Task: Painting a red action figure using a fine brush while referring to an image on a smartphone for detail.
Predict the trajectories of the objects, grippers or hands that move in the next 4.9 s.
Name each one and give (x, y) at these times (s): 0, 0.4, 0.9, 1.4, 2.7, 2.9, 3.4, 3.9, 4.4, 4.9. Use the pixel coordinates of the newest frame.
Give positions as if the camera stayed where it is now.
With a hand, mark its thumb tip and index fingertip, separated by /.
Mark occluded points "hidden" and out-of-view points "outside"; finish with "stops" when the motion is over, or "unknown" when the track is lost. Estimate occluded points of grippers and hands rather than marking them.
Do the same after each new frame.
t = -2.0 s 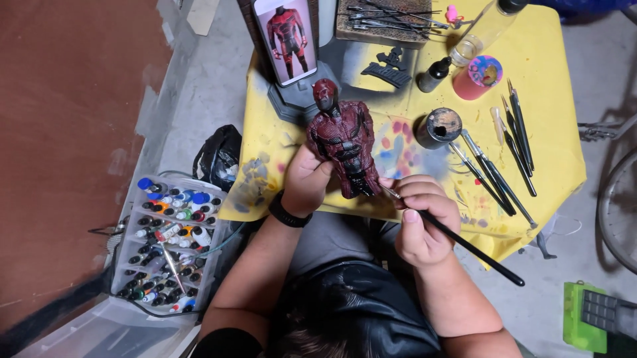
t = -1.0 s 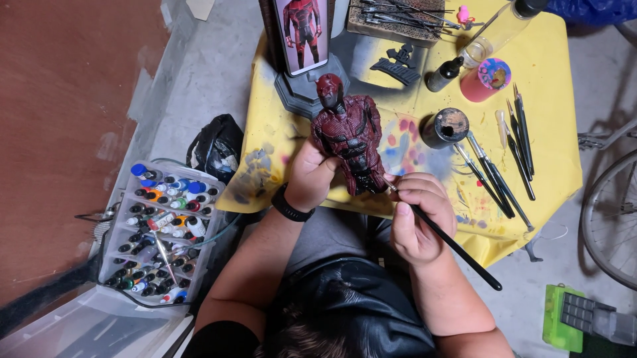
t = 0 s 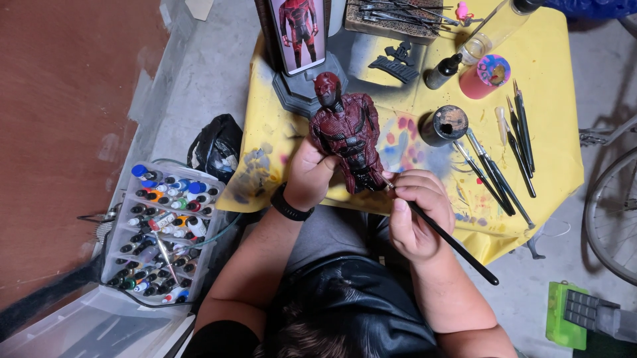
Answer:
red action figure: (345, 133) (346, 133) (346, 133) (346, 133) (346, 133) (346, 133) (347, 133) (348, 133) (354, 132) (363, 129)
long black fine paintbrush: (439, 230) (440, 230) (440, 230) (438, 229) (443, 230) (442, 230) (445, 230) (443, 228) (518, 180) (502, 154)
left hand: (339, 151)/(340, 133) (339, 151)/(340, 133) (339, 152)/(340, 132) (338, 153)/(338, 132) (340, 151)/(340, 132) (339, 151)/(340, 134) (339, 152)/(341, 133) (338, 151)/(340, 130) (344, 152)/(347, 130) (352, 151)/(355, 131)
right hand: (400, 197)/(399, 191) (401, 197)/(400, 192) (402, 198)/(401, 192) (400, 196)/(400, 191) (404, 198)/(402, 193) (402, 197)/(401, 191) (405, 197)/(403, 193) (405, 197)/(404, 191) (488, 155)/(483, 152) (476, 140)/(473, 137)

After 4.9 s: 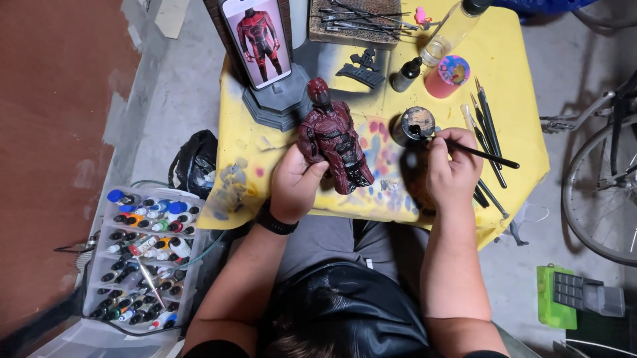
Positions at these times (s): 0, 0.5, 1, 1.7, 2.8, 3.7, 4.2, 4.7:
long black fine paintbrush: (469, 150) (446, 214) (418, 220) stops
left hand: (324, 159)/(325, 140) (330, 161)/(325, 154) (334, 160)/(324, 162) stops
right hand: (443, 138)/(440, 136) (403, 190)/(406, 189) (381, 194)/(383, 189) (372, 192)/(374, 188) stops

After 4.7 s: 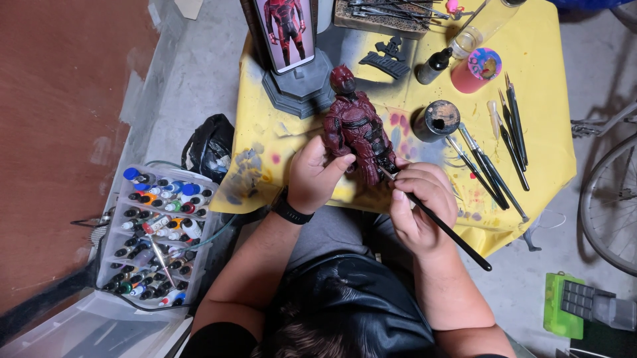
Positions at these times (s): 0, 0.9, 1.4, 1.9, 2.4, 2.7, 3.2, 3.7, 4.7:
long black fine paintbrush: (435, 218) (435, 218) (435, 218) (435, 218) (464, 209) (487, 191) (489, 180) (487, 178) (477, 176)
left hand: (352, 151)/(341, 153) (352, 151)/(343, 153) (353, 151)/(342, 152) (353, 151)/(342, 153) (351, 150)/(344, 147) (350, 151)/(347, 131) (354, 152)/(351, 127) (364, 152)/(352, 141) (361, 152)/(349, 146)
right hand: (395, 186)/(397, 183) (395, 185)/(396, 183) (395, 186)/(397, 183) (396, 185)/(397, 182) (424, 184)/(421, 179) (469, 178)/(464, 172) (467, 169)/(461, 166) (464, 168)/(462, 163) (456, 167)/(461, 159)

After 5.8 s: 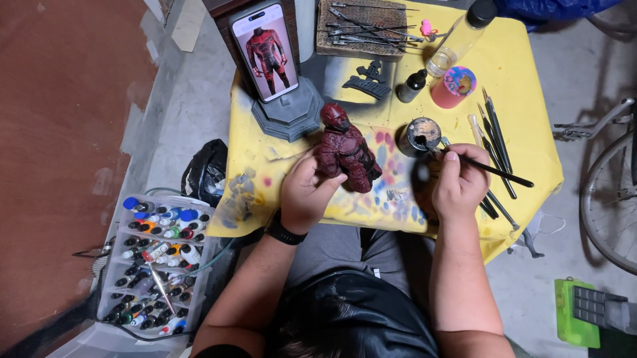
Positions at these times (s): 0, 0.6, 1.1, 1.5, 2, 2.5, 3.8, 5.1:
red action figure: (345, 149) (346, 149) (347, 149) (349, 150) (348, 148) (356, 159) (346, 165) (347, 164)
long black fine paintbrush: (478, 164) (463, 206) (464, 210) (466, 211) (466, 210) (449, 231) (418, 241) (418, 236)
left hand: (347, 169)/(335, 168) (344, 172)/(332, 171) (342, 173)/(335, 170) (340, 176)/(336, 161) (337, 174)/(335, 159) (353, 185)/(336, 187) (362, 195)/(343, 196) (362, 196)/(343, 197)
right hand: (456, 152)/(453, 152) (433, 193)/(433, 186) (432, 198)/(434, 191) (434, 201)/(436, 192) (435, 199)/(435, 191) (418, 212)/(422, 204) (382, 206)/(384, 201) (382, 202)/(383, 197)

